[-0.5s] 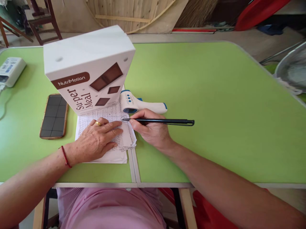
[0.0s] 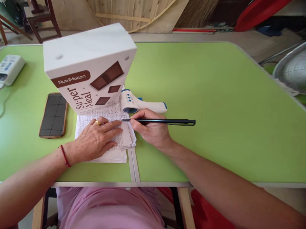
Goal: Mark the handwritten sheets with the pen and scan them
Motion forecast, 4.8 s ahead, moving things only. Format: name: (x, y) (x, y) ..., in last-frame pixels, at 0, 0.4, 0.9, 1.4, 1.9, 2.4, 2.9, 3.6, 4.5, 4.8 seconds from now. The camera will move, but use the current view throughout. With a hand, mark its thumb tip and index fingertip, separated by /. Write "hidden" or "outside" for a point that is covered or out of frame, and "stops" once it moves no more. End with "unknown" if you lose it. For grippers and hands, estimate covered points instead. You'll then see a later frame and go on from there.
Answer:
black pen: (159, 121) (159, 120) (161, 120) (160, 120) (164, 120) (163, 120) (164, 119) (162, 119) (119, 135) (116, 141)
left hand: (116, 142)/(121, 132) (115, 141)/(121, 132) (115, 141)/(120, 132) (115, 142)/(120, 131) (115, 142)/(120, 131) (115, 141)/(120, 131) (115, 142)/(120, 131) (115, 141)/(120, 132) (102, 131)/(105, 129) (82, 104)/(68, 101)
right hand: (130, 120)/(132, 122) (131, 119)/(133, 121) (131, 119)/(134, 121) (132, 119)/(134, 121) (134, 118)/(136, 121) (135, 118)/(137, 121) (135, 118)/(137, 121) (133, 117)/(135, 121) (125, 139)/(121, 133) (124, 144)/(121, 138)

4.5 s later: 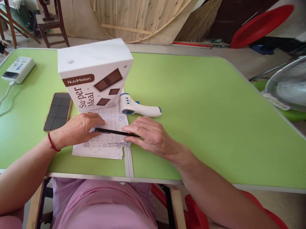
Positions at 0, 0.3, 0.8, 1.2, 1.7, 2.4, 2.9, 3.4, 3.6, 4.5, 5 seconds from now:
black pen: (117, 132) (115, 138) (114, 142) (114, 143) (113, 140) stops
white NutriMotion Super Meal box: (94, 76) (94, 76) (101, 79) (108, 85) stops
white and blue handheld scanner: (138, 107) (138, 107) (138, 107) (138, 107) (144, 115) (139, 137) (124, 135) stops
left hand: (102, 129)/(105, 127) (87, 101)/(75, 98) (96, 105)/(81, 83) (99, 107)/(86, 90) (103, 113)/(93, 91) (103, 109)/(98, 97) (103, 109)/(97, 96) (106, 112)/(97, 100) (106, 113)/(98, 100) stops
right hand: (123, 138)/(119, 132) (121, 142)/(119, 137) (120, 143)/(118, 143) (121, 143)/(119, 142) (142, 118)/(140, 103) (140, 148)/(133, 133) (119, 146)/(120, 138) (121, 149)/(121, 139) (122, 147)/(121, 140) (121, 146)/(122, 141) (121, 145)/(122, 143)

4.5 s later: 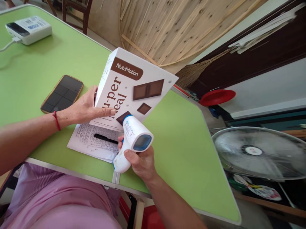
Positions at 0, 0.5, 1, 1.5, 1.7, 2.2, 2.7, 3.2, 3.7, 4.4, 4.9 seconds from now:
black pen: (112, 141) (112, 141) (112, 141) (112, 141) (112, 141) (112, 141) (112, 141) (120, 132) (164, 136) (153, 134) (154, 135)
white NutriMotion Super Meal box: (130, 88) (129, 89) (129, 89) (139, 77) (131, 70) (124, 74) stops
white and blue handheld scanner: (132, 141) (132, 141) (133, 141) (150, 131) (148, 120) (137, 119) stops
left hand: (120, 115)/(112, 100) (118, 115)/(111, 99) (116, 114)/(110, 99) (114, 109)/(108, 82) (110, 104)/(104, 76) (107, 101)/(103, 79) (107, 97)/(98, 59) (110, 96)/(97, 57) (113, 118)/(122, 113) (107, 136)/(115, 133) (106, 137)/(115, 133)
right hand: (120, 149)/(119, 145) (120, 149)/(119, 147) (121, 149)/(120, 146) (134, 140)/(137, 137) (139, 130)/(146, 120) (134, 123)/(140, 119) (136, 127)/(136, 120) (127, 139)/(127, 141) (138, 128)/(137, 128) (131, 127)/(130, 130) (131, 127)/(131, 131)

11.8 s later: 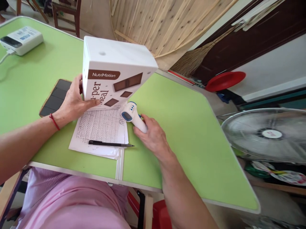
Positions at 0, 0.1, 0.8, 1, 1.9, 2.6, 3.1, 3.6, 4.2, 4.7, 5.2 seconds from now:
white NutriMotion Super Meal box: (116, 74) (117, 76) (124, 89) (125, 90) (126, 89) (126, 89) (125, 89) (126, 89) (127, 82) (117, 73) (113, 73)
white and blue handheld scanner: (133, 116) (137, 114) (146, 139) (132, 135) (130, 137) (131, 136) (131, 136) (131, 136) (135, 129) (138, 112) (133, 114)
right hand: (133, 125)/(137, 116) (135, 125)/(141, 114) (136, 152)/(127, 141) (127, 146)/(122, 145) (124, 147)/(116, 146) (126, 146)/(116, 141) (126, 146)/(117, 143) (125, 147)/(118, 148) (128, 143)/(124, 136) (134, 120)/(139, 111) (133, 120)/(136, 113)

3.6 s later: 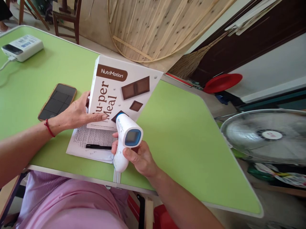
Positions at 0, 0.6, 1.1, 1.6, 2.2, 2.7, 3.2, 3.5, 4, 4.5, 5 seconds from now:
black pen: (105, 148) (105, 148) (105, 148) (105, 148) (113, 145) (166, 133) (150, 135) stops
white NutriMotion Super Meal box: (122, 94) (123, 88) (113, 79) (110, 79) stops
white and blue handheld scanner: (126, 139) (130, 133) (135, 116) (130, 117) (133, 117) stops
left hand: (108, 119)/(101, 100) (108, 114)/(99, 95) (101, 107)/(93, 83) (96, 106)/(90, 84) (99, 101)/(85, 76) (104, 136)/(110, 131) (102, 140)/(113, 140) stops
right hand: (121, 150)/(116, 151) (124, 146)/(122, 139) (131, 123)/(136, 114) (130, 123)/(134, 116) (127, 149)/(129, 153) (138, 127)/(139, 125) (127, 129)/(129, 132) stops

